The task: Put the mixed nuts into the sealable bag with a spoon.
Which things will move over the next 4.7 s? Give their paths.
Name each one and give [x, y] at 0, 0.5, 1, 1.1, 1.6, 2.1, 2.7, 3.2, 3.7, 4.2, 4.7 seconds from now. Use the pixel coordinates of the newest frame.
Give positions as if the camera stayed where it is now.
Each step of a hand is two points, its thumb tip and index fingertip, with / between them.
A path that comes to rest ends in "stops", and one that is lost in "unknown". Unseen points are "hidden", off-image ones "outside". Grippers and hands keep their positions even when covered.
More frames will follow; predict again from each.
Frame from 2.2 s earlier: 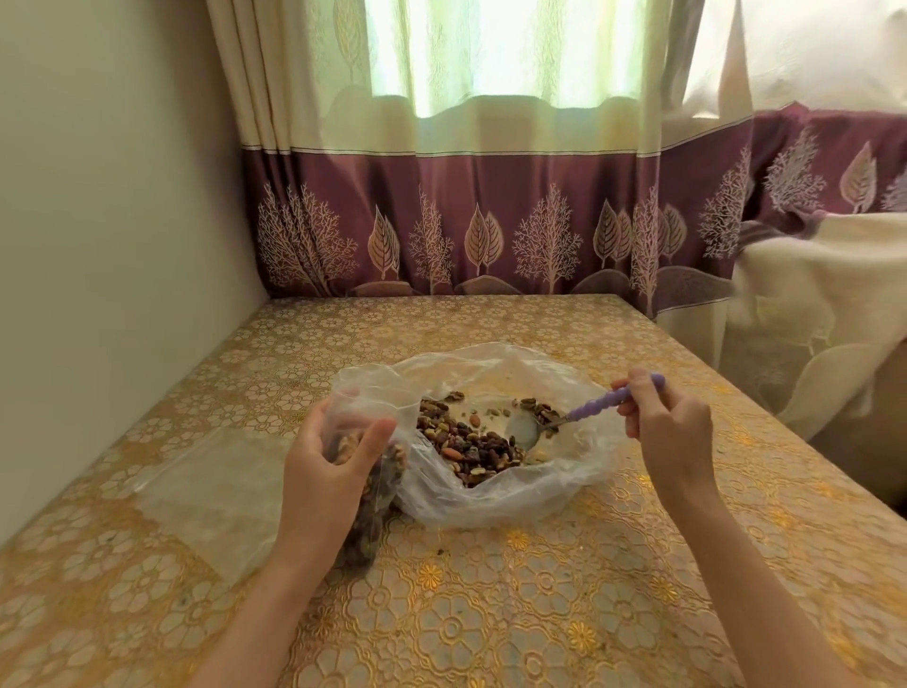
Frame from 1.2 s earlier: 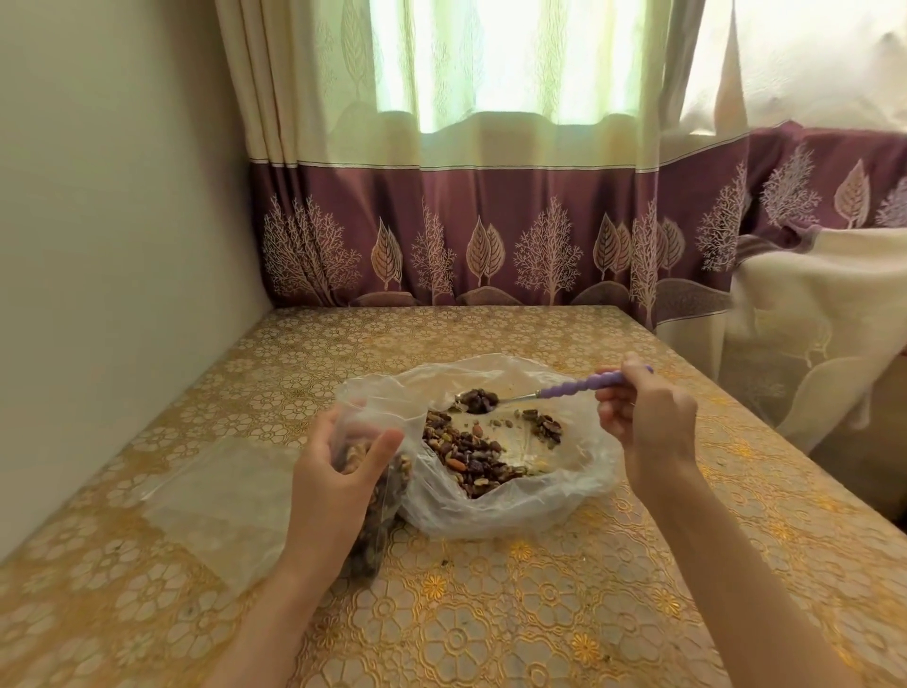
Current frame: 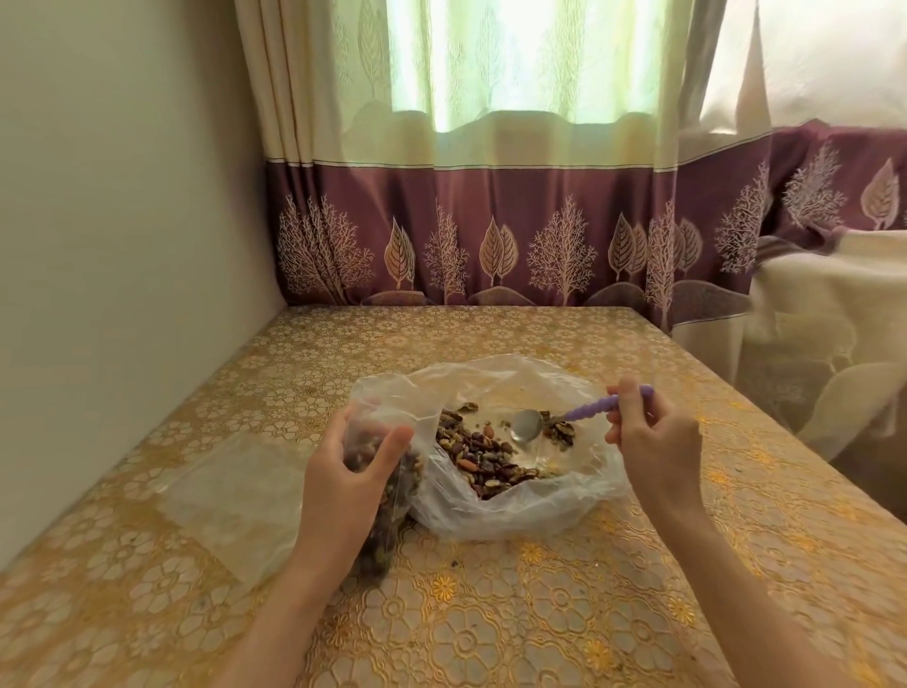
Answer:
metal spoon with purple handle: [581, 411] [554, 435] [545, 438] [545, 438] [550, 421] [496, 387] [533, 377] [607, 424] [572, 448] [582, 424] [513, 351]
left hand: [411, 430]/[398, 407] [417, 421]/[394, 404] [412, 431]/[393, 402] [412, 431]/[392, 399] [413, 434]/[387, 394] [419, 439]/[391, 406] [419, 440]/[382, 393] [395, 419]/[387, 429] [398, 419]/[390, 435] [408, 430]/[366, 407] [412, 434]/[354, 380]
right hand: [626, 373]/[596, 402] [606, 404]/[584, 426] [596, 409]/[574, 431] [599, 409]/[577, 431] [613, 394]/[585, 415] [573, 353]/[540, 377] [611, 357]/[577, 368] [665, 376]/[625, 409] [633, 397]/[606, 426] [653, 384]/[621, 407] [594, 307]/[557, 335]

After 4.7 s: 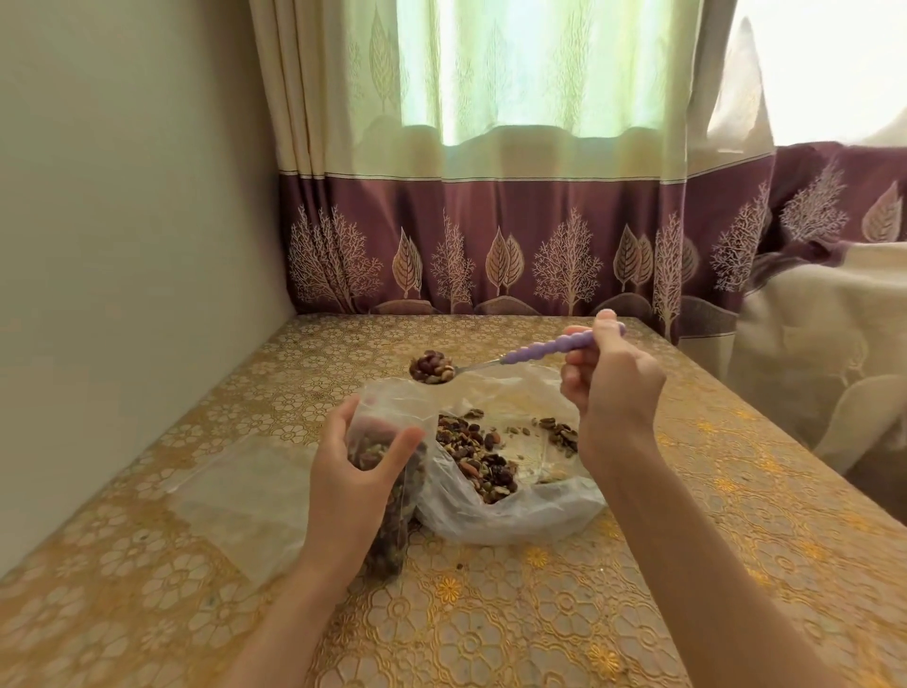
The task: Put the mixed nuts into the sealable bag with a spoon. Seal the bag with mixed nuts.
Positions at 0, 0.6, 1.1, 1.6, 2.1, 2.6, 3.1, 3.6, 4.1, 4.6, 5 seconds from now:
metal spoon with purple handle: [519, 355] [495, 355] [574, 419] [535, 431] [551, 430] [530, 358] [478, 363] [560, 434] [555, 470] [561, 478] [561, 478]
clear sealable bag of mixed nuts: [393, 487] [391, 487] [391, 486] [393, 487] [393, 485] [391, 487] [390, 487] [382, 484] [392, 472] [405, 505] [434, 503]
left hand: [419, 435]/[363, 383] [417, 434]/[368, 388] [416, 431]/[393, 406] [417, 431]/[396, 397] [418, 433]/[375, 385] [416, 431]/[365, 384] [420, 431]/[365, 384] [409, 414]/[355, 382] [421, 401]/[369, 383] [443, 550]/[418, 473] [473, 569]/[450, 460]
right hand: [598, 312]/[562, 339] [581, 321]/[539, 340] [621, 384]/[583, 394] [582, 403]/[553, 426] [614, 402]/[583, 425] [610, 320]/[571, 352] [550, 338]/[518, 346] [621, 415]/[607, 422] [585, 443]/[595, 456] [424, 564]/[430, 485] [445, 558]/[445, 488]

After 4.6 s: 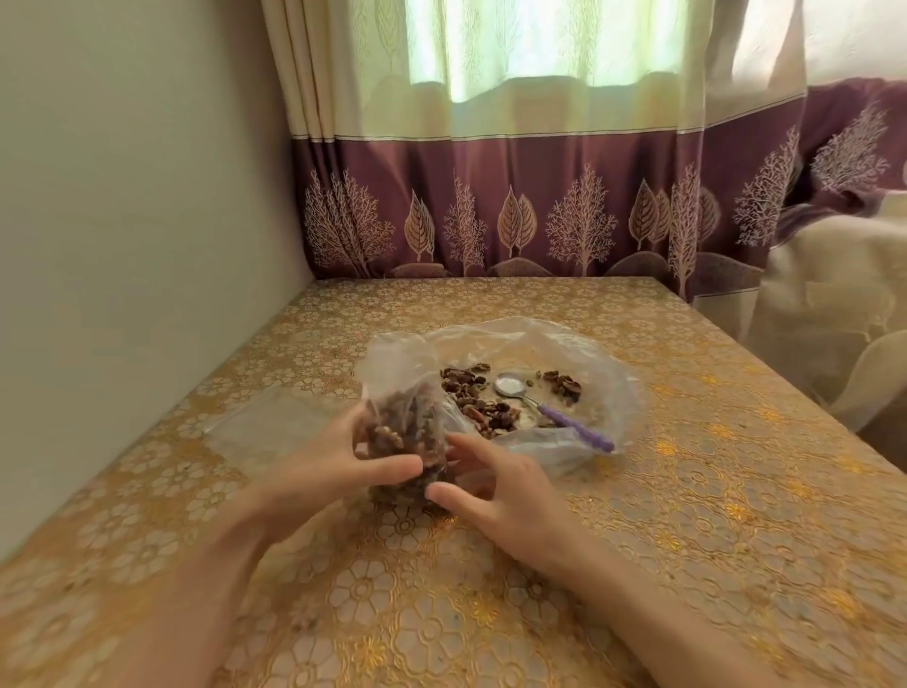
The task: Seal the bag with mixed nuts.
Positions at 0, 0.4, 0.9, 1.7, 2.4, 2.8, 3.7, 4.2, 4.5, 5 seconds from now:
clear sealable bag of mixed nuts: [405, 436] [431, 434] [436, 452] [459, 469] [454, 478] [455, 484] stops
left hand: [437, 471]/[419, 410] [462, 487]/[447, 398] [467, 490]/[463, 397] [480, 459]/[485, 413] [429, 401]/[451, 409] [421, 418]/[431, 408] [410, 416]/[424, 407] [400, 415]/[400, 416] [406, 410]/[411, 414] [414, 417]/[419, 414]
right hand: [423, 487]/[431, 424] [440, 479]/[443, 424] [441, 493]/[448, 408] [468, 447]/[455, 419] [498, 408]/[465, 411] [492, 408]/[486, 402] [502, 405]/[487, 410] [504, 403]/[492, 410] [498, 403]/[492, 413] [488, 410]/[480, 414]

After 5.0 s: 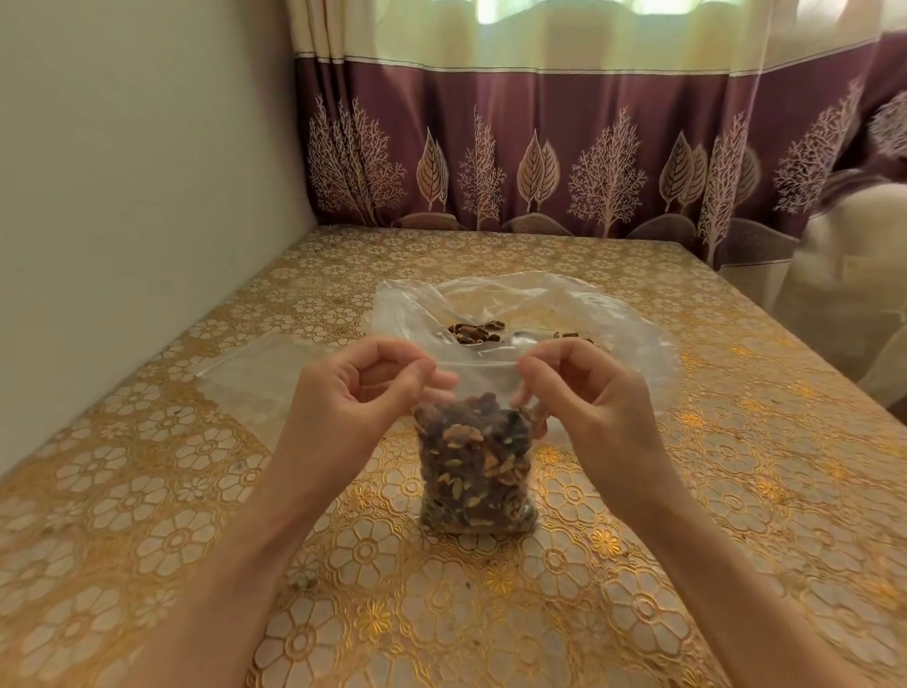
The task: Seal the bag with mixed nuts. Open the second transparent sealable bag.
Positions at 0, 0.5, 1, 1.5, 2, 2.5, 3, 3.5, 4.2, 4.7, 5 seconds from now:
clear sealable bag of mixed nuts: [475, 448] [475, 450] [475, 450] [477, 452] [476, 453] [479, 455] [478, 452] [473, 444] [452, 371] [705, 276] [724, 336]
left hand: [434, 369]/[438, 366] [455, 376]/[444, 369] [456, 379]/[455, 371] [471, 375]/[471, 373] [484, 378]/[487, 376] [493, 376]/[491, 372] [455, 378]/[448, 367] [402, 343]/[429, 358] [443, 383]/[448, 366] [396, 392]/[399, 343] [365, 405]/[367, 367]
right hand: [517, 366]/[508, 370] [502, 371]/[496, 370] [500, 372]/[499, 371] [495, 376]/[490, 369] [484, 377]/[480, 367] [484, 376]/[483, 367] [526, 375]/[523, 373] [543, 353]/[517, 354] [421, 448]/[488, 326] [663, 300]/[720, 276] [695, 340]/[756, 324]

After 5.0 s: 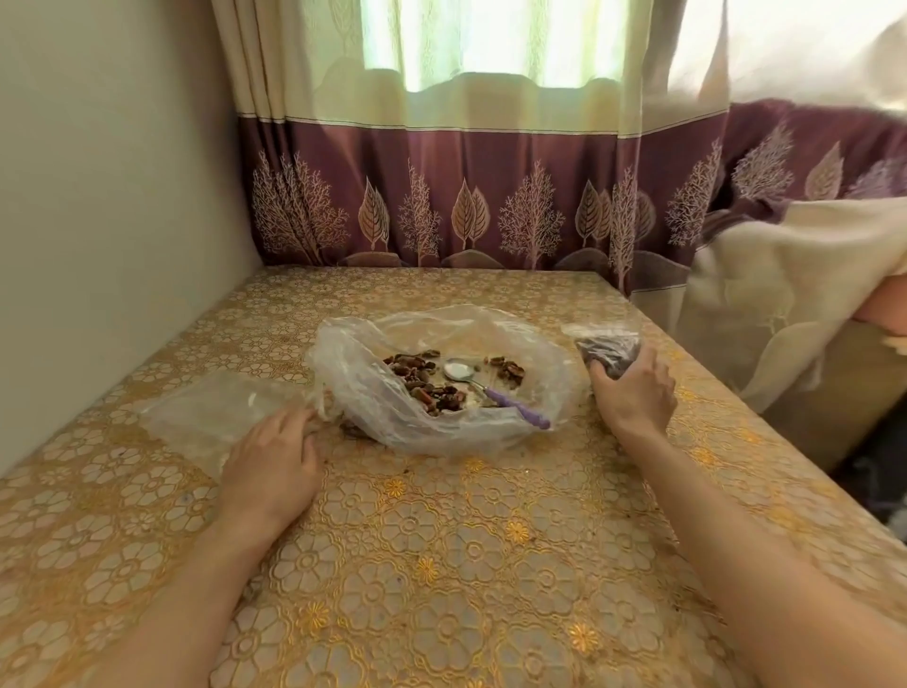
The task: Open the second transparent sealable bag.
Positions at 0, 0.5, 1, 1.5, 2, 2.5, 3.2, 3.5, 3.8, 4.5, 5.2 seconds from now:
clear sealable bag of mixed nuts: [609, 353] [600, 376] stops
empty clear sealable bag: [215, 413] [215, 413] [215, 413] [220, 416] [250, 368] [322, 374] [344, 400] [347, 401] [352, 402] [355, 396] [364, 399]
left hand: [309, 432]/[310, 398] [284, 421]/[293, 418] [282, 407]/[284, 408] [272, 431]/[278, 432] [203, 355]/[216, 352] [245, 367]/[256, 361] [402, 417]/[397, 426] [390, 419]/[392, 430] [381, 424]/[377, 448] [394, 411]/[392, 437] [394, 403]/[390, 442]
right hand: [594, 357]/[641, 341] [554, 347]/[572, 321] [371, 447]/[361, 423] [372, 459]/[360, 457] [396, 402]/[378, 416] [399, 417]/[379, 417] [373, 443]/[398, 459] [369, 451]/[399, 461] [376, 444]/[378, 474] [392, 422]/[389, 454] [411, 407]/[412, 435]

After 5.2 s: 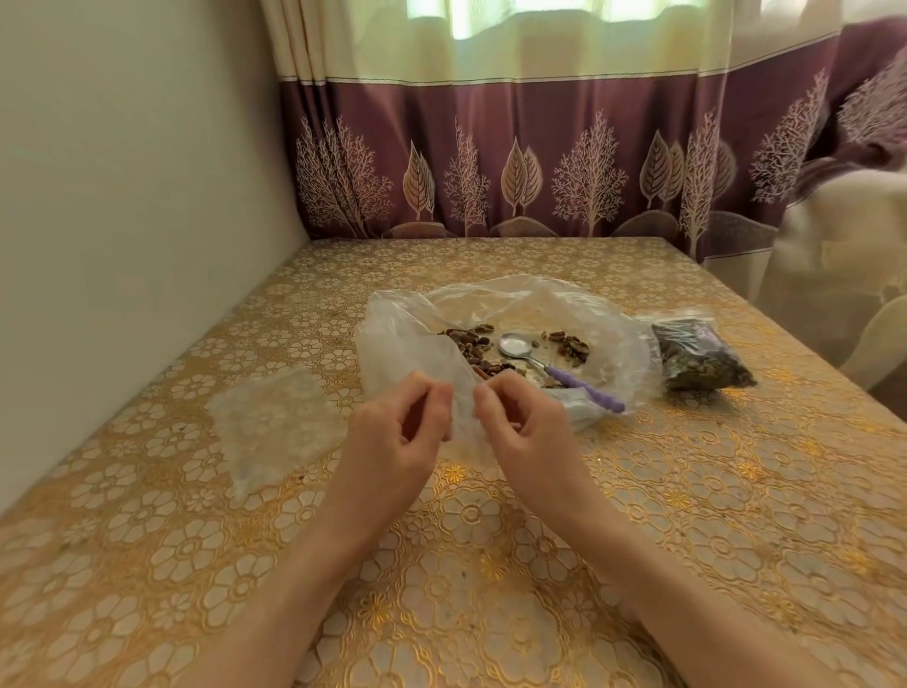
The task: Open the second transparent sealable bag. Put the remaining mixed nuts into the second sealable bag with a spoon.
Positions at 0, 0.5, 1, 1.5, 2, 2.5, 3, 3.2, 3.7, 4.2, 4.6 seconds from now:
metal spoon with purple handle: [561, 376] [561, 376] [561, 376] [561, 376] [561, 376] [561, 376] [561, 376] [561, 376] [586, 360] [601, 355] [584, 363]
empty clear sealable bag: [432, 380] [463, 384] [444, 356] [430, 375] [416, 390] [434, 422] [423, 411] [409, 399] [408, 398] [401, 391] [400, 389]
left hand: [457, 383]/[451, 425] [449, 390]/[451, 424] [356, 352]/[361, 342] [357, 365]/[359, 345] [334, 330]/[322, 329] [490, 474]/[466, 361] [476, 443]/[449, 363] [464, 429]/[429, 352] [461, 435]/[428, 350] [449, 423]/[412, 345] [448, 416]/[407, 341]
right hand: [473, 387]/[476, 418] [531, 358]/[518, 377] [526, 354]/[527, 375] [497, 395]/[495, 351] [487, 407]/[488, 352] [455, 449]/[453, 379] [520, 375]/[513, 349] [589, 372]/[602, 371] [613, 343]/[613, 357] [659, 317]/[632, 346] [643, 327]/[615, 356]

